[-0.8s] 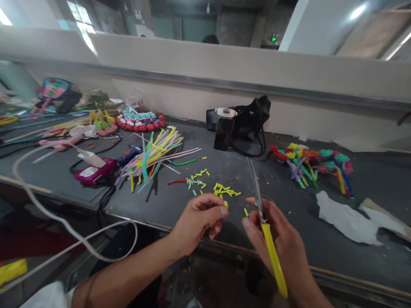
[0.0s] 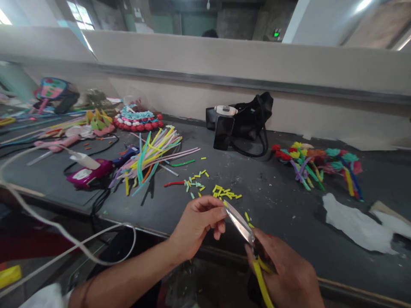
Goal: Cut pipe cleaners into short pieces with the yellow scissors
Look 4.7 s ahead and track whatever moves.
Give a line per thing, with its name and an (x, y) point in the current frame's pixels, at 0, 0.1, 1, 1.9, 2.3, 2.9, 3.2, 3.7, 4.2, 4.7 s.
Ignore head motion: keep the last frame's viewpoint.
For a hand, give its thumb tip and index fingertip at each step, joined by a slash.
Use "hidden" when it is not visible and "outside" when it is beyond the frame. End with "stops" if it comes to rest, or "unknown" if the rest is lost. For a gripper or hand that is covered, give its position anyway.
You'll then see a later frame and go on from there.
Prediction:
yellow and red handled scissors: (254, 253) (254, 253) (267, 253) (265, 259) (273, 247) (250, 257) (247, 258) (248, 260) stops
short yellow pipe cleaner piece: (225, 204) (225, 204) (236, 226) (246, 243) (250, 252) (223, 212) (220, 207) stops
left hand: (229, 210)/(225, 209) (229, 210)/(225, 210) (241, 233)/(234, 228) (242, 262)/(241, 259) (245, 258)/(247, 258) (224, 213)/(220, 217) stops
right hand: (254, 252)/(250, 232) (254, 252)/(250, 232) (259, 245)/(258, 234) (253, 251)/(251, 236) (256, 243)/(257, 229) (242, 251)/(245, 234) (241, 253)/(243, 236) (239, 254)/(240, 241) (241, 255)/(240, 240) (239, 256)/(237, 243)

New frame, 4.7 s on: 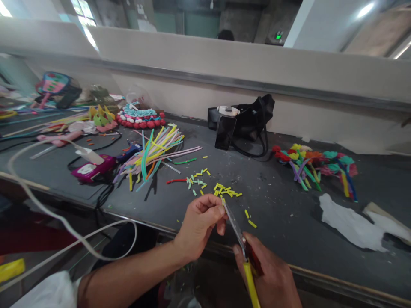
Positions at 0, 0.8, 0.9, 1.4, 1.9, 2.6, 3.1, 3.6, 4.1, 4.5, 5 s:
yellow and red handled scissors: (246, 256) (265, 255) (269, 253) (267, 246) (259, 244) (248, 252) (247, 251) (257, 250) (259, 248) (263, 247) (264, 249)
short yellow pipe cleaner piece: (223, 203) (236, 233) (237, 241) (240, 247) (230, 222) (221, 202) (221, 200) (213, 202) (182, 200) (179, 200) (175, 202)
left hand: (227, 208)/(222, 212) (238, 239)/(233, 237) (237, 248)/(234, 245) (237, 247)/(234, 242) (232, 228)/(230, 231) (223, 207)/(223, 211) (224, 207)/(223, 211) (216, 207)/(214, 208) (177, 203)/(180, 202) (185, 194)/(189, 193) (225, 211)/(220, 214)
right hand: (239, 250)/(237, 238) (246, 243)/(246, 229) (247, 244)/(250, 226) (247, 239)/(248, 224) (243, 235)/(242, 222) (243, 245)/(243, 233) (242, 246)/(242, 234) (247, 243)/(248, 236) (250, 242)/(251, 232) (254, 239)/(256, 231) (256, 242)/(256, 232)

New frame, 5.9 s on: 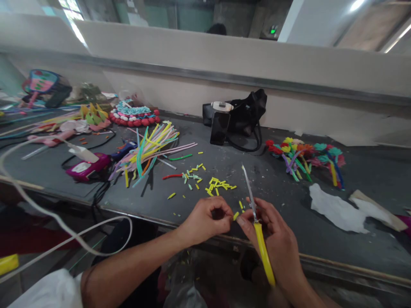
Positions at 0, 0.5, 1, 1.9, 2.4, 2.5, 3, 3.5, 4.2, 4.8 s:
yellow and red handled scissors: (257, 222) (254, 220) (244, 233) (249, 241) (258, 236) (262, 233) (265, 230) (260, 226) (246, 242) (247, 243)
short yellow pipe cleaner piece: (236, 216) (227, 204) (218, 191) (222, 196) (227, 205) (232, 215) (241, 231) (235, 227) (220, 197) (219, 196)
left hand: (229, 220)/(230, 221) (237, 225)/(232, 224) (221, 199)/(218, 198) (226, 205)/(221, 203) (232, 214)/(227, 213) (235, 225)/(232, 223) (241, 236)/(238, 233) (236, 229)/(233, 228) (222, 201)/(219, 202) (222, 202)/(219, 202)
right hand: (242, 219)/(249, 204) (239, 214)/(242, 201) (240, 229)/(240, 216) (247, 237)/(242, 225) (247, 228)/(247, 222) (246, 227)/(246, 216) (247, 225)/(247, 212) (242, 220)/(244, 208) (239, 237)/(239, 225) (239, 239)/(239, 228)

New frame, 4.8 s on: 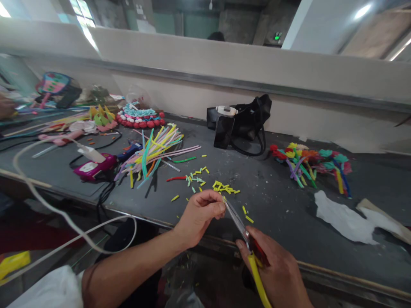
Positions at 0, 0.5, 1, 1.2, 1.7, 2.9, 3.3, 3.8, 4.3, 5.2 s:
yellow and red handled scissors: (251, 249) (260, 244) (256, 239) (257, 234) (256, 233) (248, 247) (255, 244) (257, 243) (249, 220) (237, 238)
short yellow pipe cleaner piece: (224, 199) (232, 216) (234, 243) (235, 237) (234, 217) (226, 198) (227, 202) (232, 242) (227, 227) (209, 192)
left hand: (227, 206)/(223, 206) (234, 222)/(230, 220) (234, 244)/(229, 242) (231, 238)/(232, 239) (233, 221)/(231, 223) (227, 204)/(225, 206) (228, 207)/(226, 209) (232, 247)/(231, 242) (225, 229)/(226, 231) (212, 199)/(209, 200)
right hand: (243, 245)/(243, 233) (245, 237)/(246, 229) (239, 234)/(238, 218) (243, 229)/(242, 214) (241, 228)/(242, 217) (243, 242)/(244, 230) (244, 237)/(245, 229) (240, 234)/(242, 216) (234, 217)/(236, 203) (234, 232)/(235, 220)

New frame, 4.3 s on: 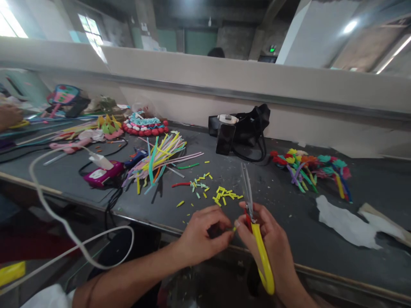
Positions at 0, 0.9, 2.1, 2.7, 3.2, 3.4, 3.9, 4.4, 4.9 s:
yellow and red handled scissors: (254, 223) (244, 242) (287, 236) (284, 234) (279, 231) (270, 221) (258, 213) (250, 225) (250, 242)
short yellow pipe cleaner piece: (234, 229) (217, 196) (183, 201) stops
short yellow pipe cleaner piece: hidden hidden (218, 203) (218, 203) (226, 201) (233, 205) (237, 215) (228, 198) (226, 195)
left hand: (232, 233)/(233, 234) (219, 202)/(215, 204) (180, 200)/(178, 203) (214, 201)/(217, 201) (224, 200)/(225, 203) (233, 205)/(232, 207) (241, 217)/(236, 217) (232, 206)/(229, 206) (229, 201)/(228, 202)
right hand: (240, 221)/(241, 207) (240, 236)/(241, 224) (266, 230)/(268, 221) (265, 228)/(266, 220) (261, 226)/(261, 218) (252, 219)/(255, 207) (243, 213)/(246, 198) (239, 221)/(243, 209) (243, 237)/(245, 225)

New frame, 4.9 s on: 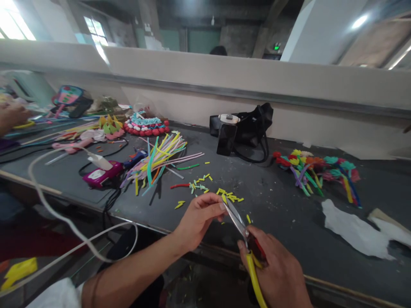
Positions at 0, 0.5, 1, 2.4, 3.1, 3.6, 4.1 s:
yellow and red handled scissors: (249, 248) (250, 250) (254, 254) (260, 233) (246, 248) (250, 248) (250, 250)
short yellow pipe cleaner piece: (224, 198) (225, 200) (225, 205) (237, 235) (221, 202) (225, 203) (224, 204)
left hand: (228, 206)/(226, 207) (229, 208)/(226, 209) (228, 211)/(225, 212) (232, 242)/(234, 242) (221, 208)/(221, 206) (228, 210)/(227, 212) (226, 210)/(225, 216)
right hand: (243, 243)/(244, 230) (246, 246)/(246, 235) (249, 249)/(247, 239) (245, 229)/(246, 216) (245, 245)/(246, 231) (251, 247)/(249, 233) (247, 248)/(248, 235)

